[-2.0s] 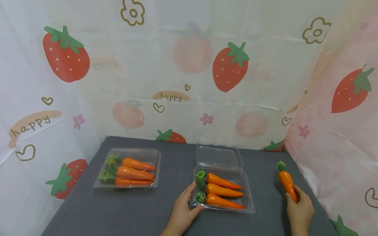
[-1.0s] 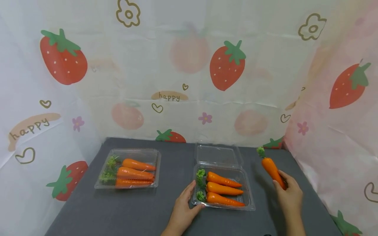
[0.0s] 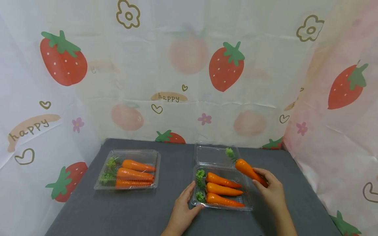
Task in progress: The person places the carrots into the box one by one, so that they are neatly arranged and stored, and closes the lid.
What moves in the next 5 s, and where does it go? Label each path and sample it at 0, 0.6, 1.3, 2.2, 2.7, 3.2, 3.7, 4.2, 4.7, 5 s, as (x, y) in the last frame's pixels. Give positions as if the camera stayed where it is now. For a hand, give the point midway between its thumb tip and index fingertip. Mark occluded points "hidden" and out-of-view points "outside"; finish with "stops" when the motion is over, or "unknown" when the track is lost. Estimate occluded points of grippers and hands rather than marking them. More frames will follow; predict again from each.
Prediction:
orange carrot with green top: (246, 168) (235, 173) (226, 182) (221, 188) stops
right hand: (246, 171) (237, 174) (229, 179) (223, 183) (221, 184) (221, 185) (221, 185) (223, 182) (231, 175) (236, 168)

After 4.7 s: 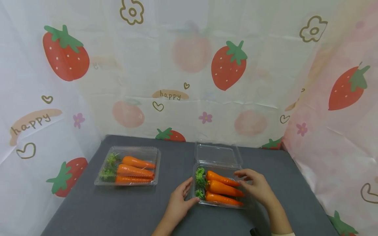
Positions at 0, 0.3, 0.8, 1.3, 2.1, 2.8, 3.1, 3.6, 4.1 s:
left hand: (194, 182) (191, 177) (188, 161) (193, 155) (193, 156) (193, 155) stops
right hand: (231, 174) (236, 167) (240, 160) (237, 161) (237, 161) (239, 160) (239, 160) (238, 159) (237, 158)

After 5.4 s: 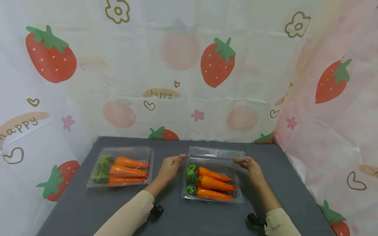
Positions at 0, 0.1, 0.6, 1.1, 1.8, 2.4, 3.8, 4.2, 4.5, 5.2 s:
orange carrot with green top: (211, 183) (211, 183) (211, 183) (211, 183) (211, 183) (211, 182) (207, 167) stops
clear plastic box with hinged lid: (213, 180) (212, 180) (212, 181) (212, 181) (212, 181) (212, 179) (208, 164) stops
left hand: (184, 153) (184, 154) (183, 158) (183, 161) (183, 169) (183, 170) (181, 166) (182, 167) (182, 167) (183, 173)
right hand: (236, 156) (235, 157) (236, 159) (236, 164) (240, 171) (239, 171) (230, 166) (228, 167) (228, 168) (227, 171)

